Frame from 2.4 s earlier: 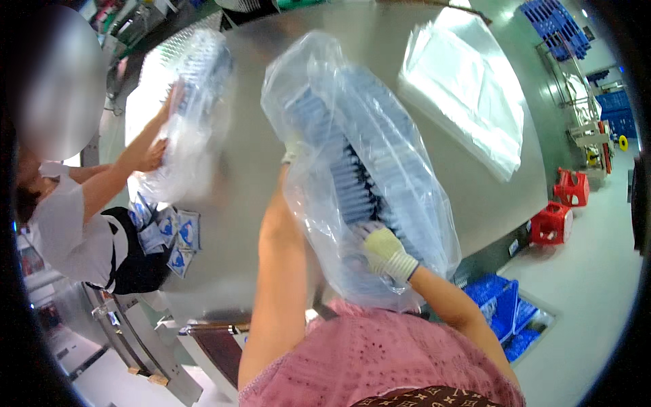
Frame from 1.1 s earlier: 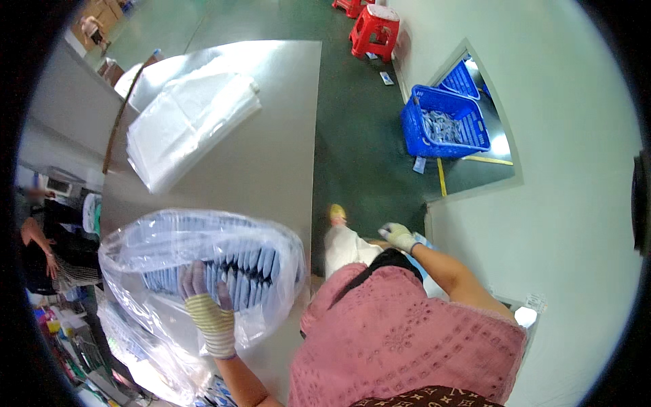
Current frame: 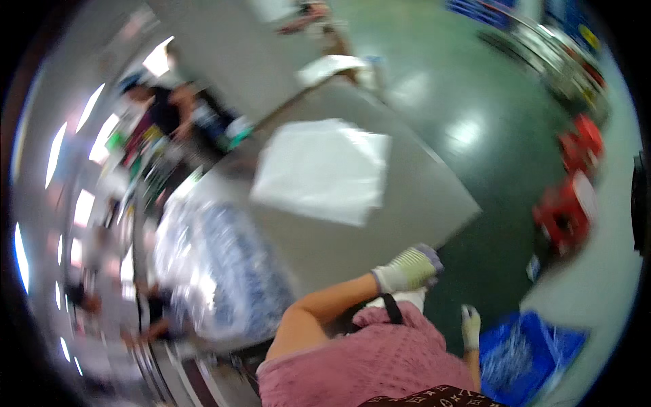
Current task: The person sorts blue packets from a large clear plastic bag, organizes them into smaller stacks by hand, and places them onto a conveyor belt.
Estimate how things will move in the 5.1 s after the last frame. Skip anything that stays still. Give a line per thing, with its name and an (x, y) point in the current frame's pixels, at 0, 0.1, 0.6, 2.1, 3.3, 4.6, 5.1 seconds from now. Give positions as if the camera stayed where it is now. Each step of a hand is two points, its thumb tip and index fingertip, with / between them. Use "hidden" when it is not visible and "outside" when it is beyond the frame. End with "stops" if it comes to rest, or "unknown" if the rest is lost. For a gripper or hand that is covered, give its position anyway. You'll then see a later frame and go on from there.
left hand: (432, 282)/(436, 272) (453, 268)/(461, 259) (523, 243)/(525, 241) (532, 229)/(535, 231) (508, 324)/(513, 327) (504, 327)/(504, 330) (519, 288)/(518, 291)
right hand: (465, 309)/(465, 308) (475, 308)/(474, 309) (481, 343)/(476, 349) (529, 268)/(532, 272) (455, 355)/(450, 359) (505, 337)/(508, 341) (498, 303)/(496, 304)

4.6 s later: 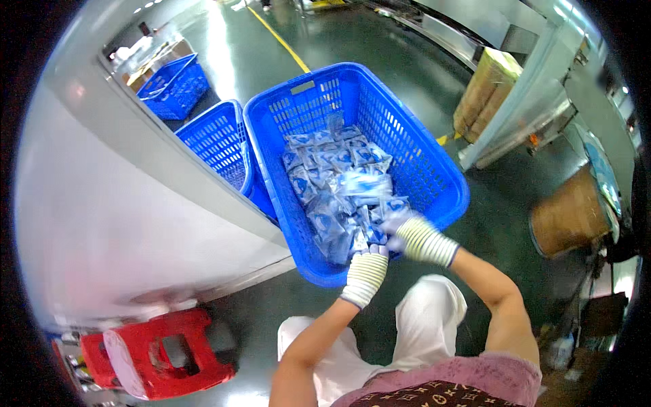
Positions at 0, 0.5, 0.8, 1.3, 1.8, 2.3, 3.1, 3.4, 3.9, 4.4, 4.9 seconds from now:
left hand: (380, 260)/(379, 252) (341, 341)/(339, 329) (286, 397)/(278, 391) (531, 229)/(520, 225) (444, 224)/(434, 226) (546, 148)/(537, 149) (625, 237)/(621, 239) unknown
right hand: (396, 243)/(387, 229) (429, 341)/(424, 335) (503, 398)/(498, 397) (576, 349)/(567, 351) (561, 366)/(549, 377) (600, 309)/(589, 319) unknown

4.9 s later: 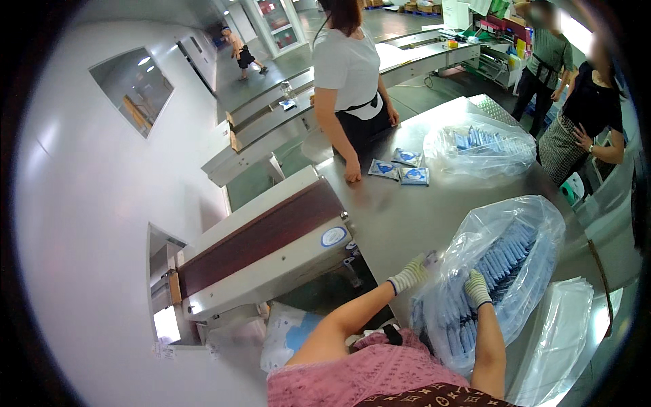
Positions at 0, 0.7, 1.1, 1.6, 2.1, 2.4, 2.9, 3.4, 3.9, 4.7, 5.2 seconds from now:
large clear plastic bag of blue packets: (490, 277) (495, 275) (494, 279) (497, 272) (497, 286) (498, 291) (492, 286) (497, 278) (489, 285) (494, 277) (495, 279)
left hand: (433, 263)/(436, 258) (433, 290)/(440, 290) (434, 300)/(435, 298) (424, 260)/(426, 253) (449, 334)/(452, 318) (420, 338)/(422, 327) (444, 310)/(451, 303) (477, 300)/(477, 293) (492, 292)/(491, 282) (472, 300)/(470, 293) (474, 302)/(474, 295)
right hand: (465, 277)/(467, 272) (469, 289)/(477, 280) (460, 293)/(465, 284) (465, 309)/(478, 299) (465, 365)/(482, 362) (463, 366)/(479, 362) (469, 296)/(479, 286) (459, 316)/(468, 306) (534, 331)/(533, 328) (528, 330)/(520, 328) (479, 364)/(476, 367)

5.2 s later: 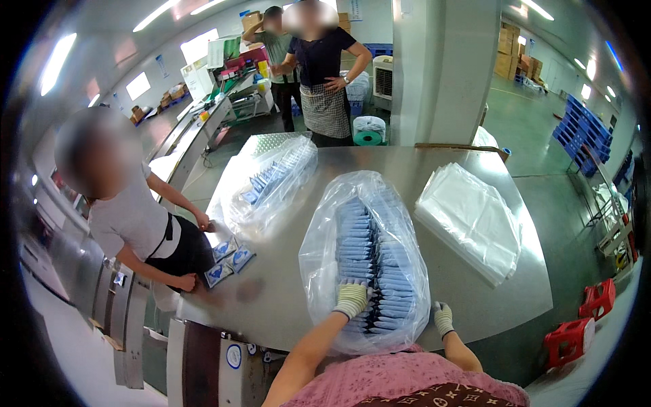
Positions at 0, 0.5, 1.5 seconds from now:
right hand: (435, 303)/(438, 305) (431, 319)/(432, 322) (464, 325)/(464, 328)

